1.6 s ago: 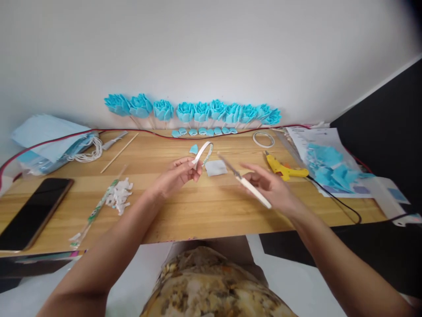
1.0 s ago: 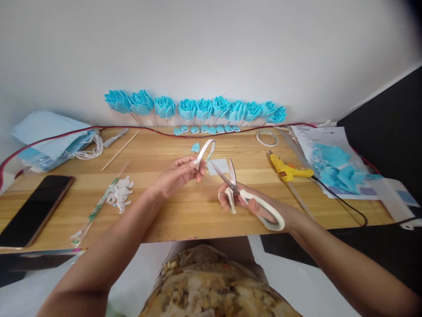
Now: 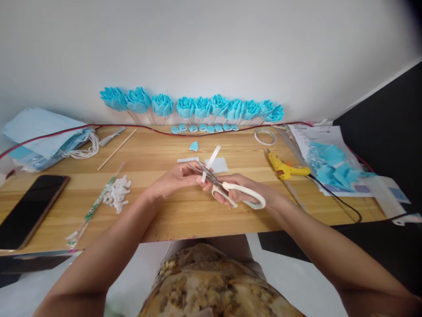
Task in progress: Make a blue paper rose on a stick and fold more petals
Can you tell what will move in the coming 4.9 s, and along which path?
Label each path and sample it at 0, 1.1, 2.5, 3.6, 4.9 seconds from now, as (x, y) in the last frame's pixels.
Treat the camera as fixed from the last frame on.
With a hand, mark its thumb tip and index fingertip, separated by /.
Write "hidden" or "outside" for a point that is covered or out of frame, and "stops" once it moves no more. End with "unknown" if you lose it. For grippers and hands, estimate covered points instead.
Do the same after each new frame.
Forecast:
white-handled scissors: (223, 186) (225, 201) (234, 187) (230, 194) (233, 185)
white tape roll: (212, 159) (209, 155) (215, 158) (204, 152) (210, 158)
left hand: (207, 181)/(208, 178) (200, 160)/(196, 172) (200, 169)/(206, 173) (198, 157)/(197, 168) (206, 171)/(201, 179)
right hand: (234, 196)/(205, 194) (228, 224)/(204, 203) (241, 194)/(216, 197) (224, 202)/(207, 193) (235, 193)/(214, 192)

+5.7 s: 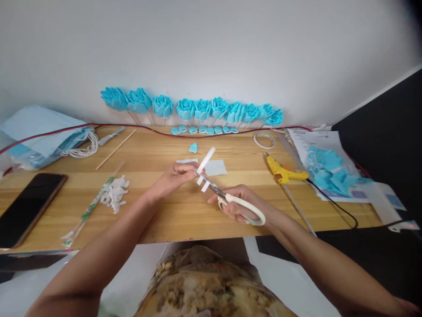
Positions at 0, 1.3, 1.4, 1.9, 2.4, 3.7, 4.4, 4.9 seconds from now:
white-handled scissors: (226, 197) (226, 199) (226, 200) (215, 210) (229, 203) (222, 194) (222, 195) (215, 205)
left hand: (202, 173)/(203, 182) (205, 171)/(206, 178) (205, 171)/(203, 180) (197, 163)/(196, 171) (196, 164)/(199, 173) (203, 169)/(206, 170) stops
right hand: (218, 208)/(209, 206) (232, 210)/(203, 204) (227, 212)/(203, 203) (207, 235)/(203, 198) (231, 216)/(207, 203) (221, 202)/(202, 196) (222, 198)/(201, 199) (203, 224)/(198, 206)

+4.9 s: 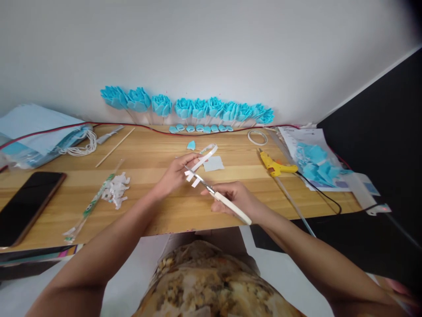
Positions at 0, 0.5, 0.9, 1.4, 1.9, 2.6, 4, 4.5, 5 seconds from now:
white-handled scissors: (216, 195) (218, 189) (218, 195) (223, 198) (232, 185) (229, 145) (220, 178) (220, 176) (225, 171)
white tape roll: (206, 157) (207, 158) (206, 161) (194, 151) (198, 153) (208, 155) (211, 157) (212, 157) (213, 154)
left hand: (202, 162)/(205, 165) (203, 162)/(203, 166) (205, 162)/(192, 179) (195, 155)/(187, 171) (198, 159)/(196, 169) (202, 159)/(205, 169) (209, 167)/(211, 167) (211, 169)/(209, 171) (205, 166)/(206, 172)
right hand: (205, 211)/(199, 198) (208, 204)/(217, 201) (211, 211)/(203, 200) (213, 212)/(204, 201) (236, 196)/(219, 189) (213, 150)/(220, 138) (227, 183)/(206, 185) (229, 181)/(208, 185) (235, 175)/(214, 182)

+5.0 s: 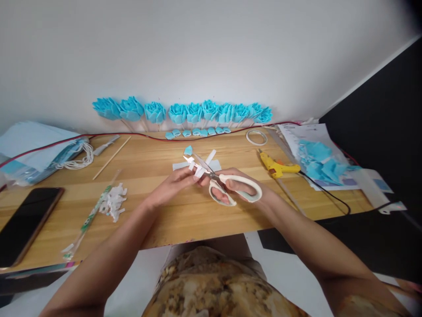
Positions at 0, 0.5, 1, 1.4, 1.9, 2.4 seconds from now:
white-handled scissors: (220, 180) (211, 187) (248, 169) (242, 173) (237, 175) (237, 175)
white tape roll: (208, 160) (195, 155) (197, 154) (197, 157) (203, 163) (212, 167)
left hand: (200, 175)/(202, 179) (192, 161)/(192, 169) (191, 162)/(195, 167) (191, 163)/(196, 167) (194, 165)/(198, 171) (193, 166)/(188, 148)
right hand: (229, 185)/(209, 191) (213, 201)/(201, 181) (255, 166)/(246, 169) (252, 164)/(242, 172) (244, 163)/(236, 156) (225, 162)/(222, 172)

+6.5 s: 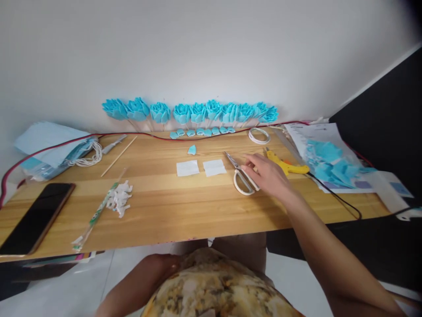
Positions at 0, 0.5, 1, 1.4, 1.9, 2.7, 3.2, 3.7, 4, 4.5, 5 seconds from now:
blue paper petal: (192, 151) (192, 151) (191, 151) (175, 156) (176, 154) (177, 158) (183, 152) (180, 155) (183, 156) (182, 162) (183, 157)
right hand: (242, 166)/(238, 158) (203, 144)/(199, 141) (194, 146)/(193, 148) (181, 147)/(178, 149) (182, 158)/(176, 146) (182, 164)/(177, 149) (191, 157)/(182, 144) (188, 155)/(183, 140) (184, 161)/(180, 147) (184, 162)/(178, 149) (186, 158)/(182, 144)

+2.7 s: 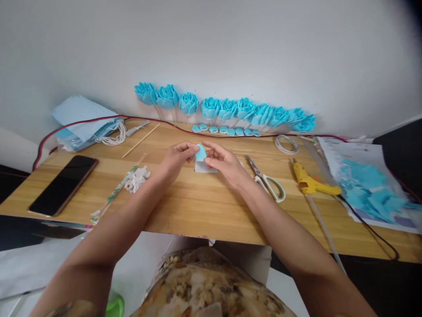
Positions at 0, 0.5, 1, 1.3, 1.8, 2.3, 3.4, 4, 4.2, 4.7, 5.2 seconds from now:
blue paper petal: (200, 152) (206, 148) (204, 150) (206, 152) (204, 158) (206, 153) (204, 151) (205, 151) (205, 150) (195, 141) (196, 145)
left hand: (201, 148)/(196, 153) (197, 141)/(194, 153) (202, 150)/(197, 156) (204, 151)/(198, 158) (206, 154)/(199, 159) (205, 153)/(200, 158) (202, 151)/(196, 158) (202, 146)/(198, 155) (204, 151)/(201, 154) (192, 141)/(185, 147) (196, 130)/(195, 132)
right hand: (204, 160)/(200, 143) (213, 154)/(206, 139) (213, 152)/(209, 136) (207, 157)/(204, 141) (207, 158)/(202, 144) (209, 154)/(207, 139) (210, 153)/(209, 135) (210, 155)/(209, 154) (209, 154)/(210, 154) (292, 163)/(284, 148) (290, 202)/(283, 198)

